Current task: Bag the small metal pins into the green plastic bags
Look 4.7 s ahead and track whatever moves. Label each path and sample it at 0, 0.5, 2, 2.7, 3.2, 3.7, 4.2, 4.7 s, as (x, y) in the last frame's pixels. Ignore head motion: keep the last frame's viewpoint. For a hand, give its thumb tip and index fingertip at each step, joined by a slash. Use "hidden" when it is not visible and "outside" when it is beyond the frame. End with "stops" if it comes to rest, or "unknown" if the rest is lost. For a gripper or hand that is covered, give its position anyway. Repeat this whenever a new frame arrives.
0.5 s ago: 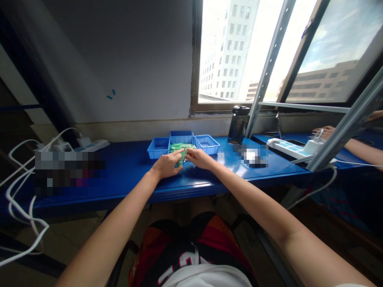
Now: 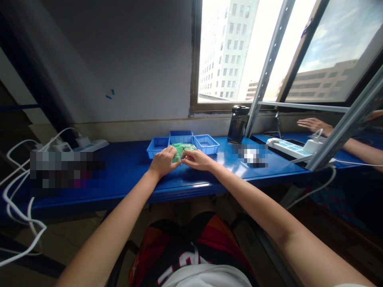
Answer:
small green plastic bag: (178, 154) (181, 152) (182, 147) stops
left hand: (181, 160)/(176, 156) (181, 161)/(179, 156) (177, 154)/(178, 146) (177, 153)/(179, 151) (178, 153)/(177, 153) (181, 157)/(183, 155) (181, 158)/(184, 154) (177, 155)/(181, 151)
right hand: (183, 161)/(184, 161) (185, 154)/(189, 158) (187, 149)/(191, 152) (193, 150)/(186, 146) (188, 149)/(190, 153) (186, 152)/(190, 146) (186, 153)/(185, 150) (189, 150)/(186, 151)

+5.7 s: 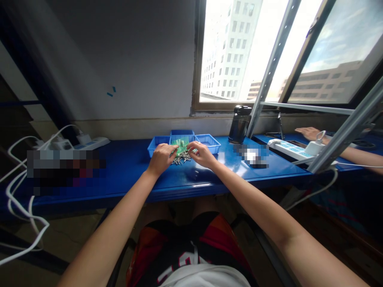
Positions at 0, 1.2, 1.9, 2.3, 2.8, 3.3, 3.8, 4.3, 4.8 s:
right hand: (190, 153)/(187, 151) (187, 152)/(190, 157) (188, 152)/(187, 156) (188, 153)/(187, 157) (188, 153)/(187, 157) (189, 151)/(188, 156) (190, 154)/(188, 152) (189, 149)/(190, 151) (191, 149)/(190, 141)

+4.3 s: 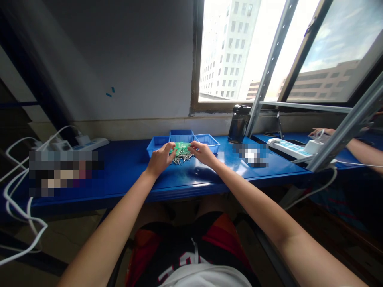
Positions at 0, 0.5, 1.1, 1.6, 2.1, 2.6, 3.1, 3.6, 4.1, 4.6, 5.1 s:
small green plastic bag: (182, 148) (183, 149) (182, 148) (184, 149) (187, 126) (180, 133) hidden hidden hidden hidden hidden
small green plastic bag: hidden hidden hidden hidden hidden hidden (176, 144) (182, 141) (186, 151) stops
left hand: (176, 152)/(175, 147) (175, 152)/(178, 148) (176, 150)/(176, 150) (177, 153)/(173, 157) (179, 157)/(175, 163) (181, 159)/(176, 165) (180, 159)/(177, 165) (181, 158)/(177, 165) (182, 155)/(180, 157) (180, 157)/(180, 147) (180, 160)/(182, 152)
right hand: (188, 149)/(189, 151) (190, 148)/(189, 141) (190, 148)/(189, 149) (190, 146)/(191, 150) (191, 125)/(191, 127) (182, 136)/(182, 136) (179, 143)/(179, 143) (187, 138)/(186, 141) (193, 152)/(193, 152) (191, 157)/(189, 145) (193, 158)/(187, 146)

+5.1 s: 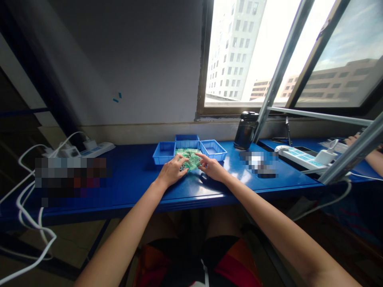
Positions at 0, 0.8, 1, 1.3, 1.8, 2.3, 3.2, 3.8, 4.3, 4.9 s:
small green plastic bag: (191, 161) (193, 164) (193, 163) (193, 164) (194, 169) (191, 166) (192, 163) (193, 163) (191, 173) (191, 177)
left hand: (187, 169)/(189, 161) (187, 168)/(190, 159) (188, 167)/(191, 159) (190, 167)/(192, 160) (192, 173)/(192, 165) (191, 172)/(191, 163) (190, 167)/(188, 160) (187, 168)/(189, 165) (186, 179)/(188, 178) (187, 181)/(186, 178)
right hand: (200, 168)/(195, 155) (198, 168)/(195, 160) (199, 167)/(196, 159) (198, 168)/(195, 160) (197, 169)/(198, 167) (198, 169)/(197, 166) (199, 165)/(198, 165) (201, 165)/(198, 163) (198, 179)/(196, 177) (199, 179)/(197, 179)

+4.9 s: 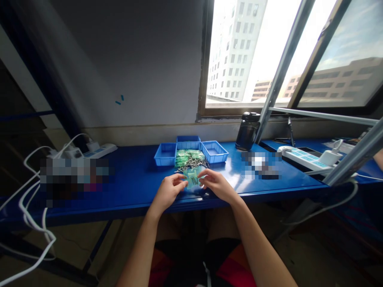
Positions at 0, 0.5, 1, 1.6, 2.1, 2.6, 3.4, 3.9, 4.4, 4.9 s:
left hand: (188, 182)/(187, 178) (190, 184)/(189, 187) (190, 184)/(189, 187) (192, 186)/(198, 183) (191, 184)/(192, 177) (189, 182)/(192, 177) (189, 181)/(191, 182) (191, 184)/(193, 183) (195, 191)/(201, 183) (193, 185)/(197, 182)

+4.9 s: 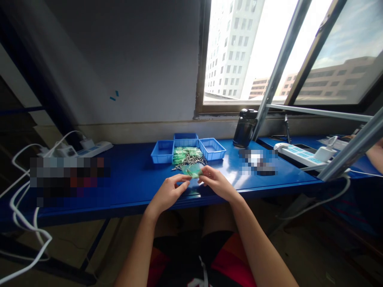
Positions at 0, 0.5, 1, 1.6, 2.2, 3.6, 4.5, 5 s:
small green plastic bag: (193, 171) (193, 173) (191, 171) (191, 170) (191, 170) (191, 171) (191, 178) (192, 182)

